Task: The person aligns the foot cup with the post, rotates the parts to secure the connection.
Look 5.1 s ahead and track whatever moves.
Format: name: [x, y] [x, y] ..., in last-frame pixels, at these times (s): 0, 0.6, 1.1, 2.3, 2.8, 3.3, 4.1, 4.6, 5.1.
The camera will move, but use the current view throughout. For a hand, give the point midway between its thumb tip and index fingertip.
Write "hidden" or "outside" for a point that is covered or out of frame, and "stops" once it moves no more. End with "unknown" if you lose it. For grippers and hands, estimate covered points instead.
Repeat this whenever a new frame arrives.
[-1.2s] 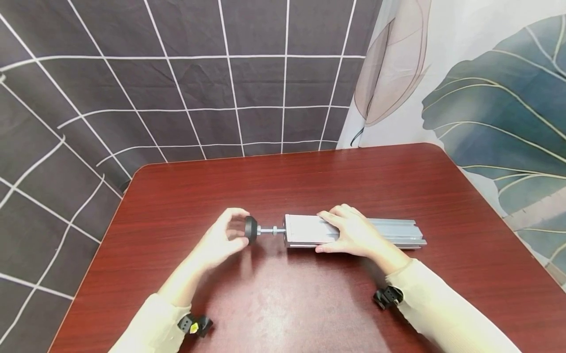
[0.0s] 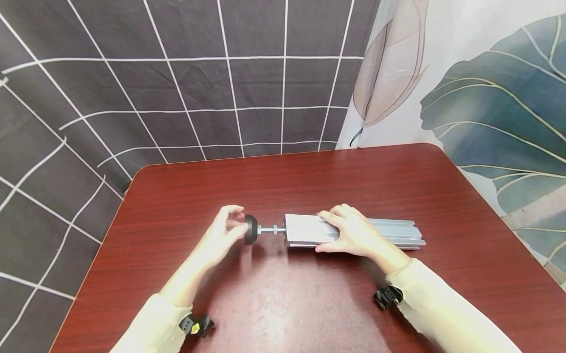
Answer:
left hand: [249, 221] [253, 233] [250, 224] [249, 220] [250, 222] [247, 217] [249, 220] [252, 232] [252, 224]

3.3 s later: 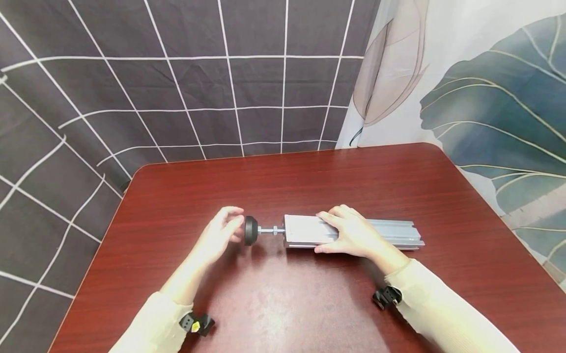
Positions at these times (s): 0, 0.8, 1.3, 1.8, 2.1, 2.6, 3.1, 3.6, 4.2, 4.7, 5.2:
left hand: [247, 217] [249, 219] [252, 231] [252, 223] [254, 228] [253, 224] [250, 219] [255, 226] [255, 223] [253, 219] [257, 232]

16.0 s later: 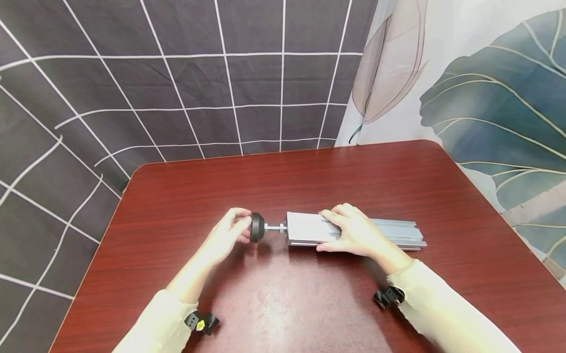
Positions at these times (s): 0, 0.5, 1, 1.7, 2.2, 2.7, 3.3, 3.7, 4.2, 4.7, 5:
left hand: [255, 219] [259, 230] [257, 224] [256, 222] [257, 225] [259, 230] [256, 224] [255, 221] [258, 228] [255, 221] [257, 229]

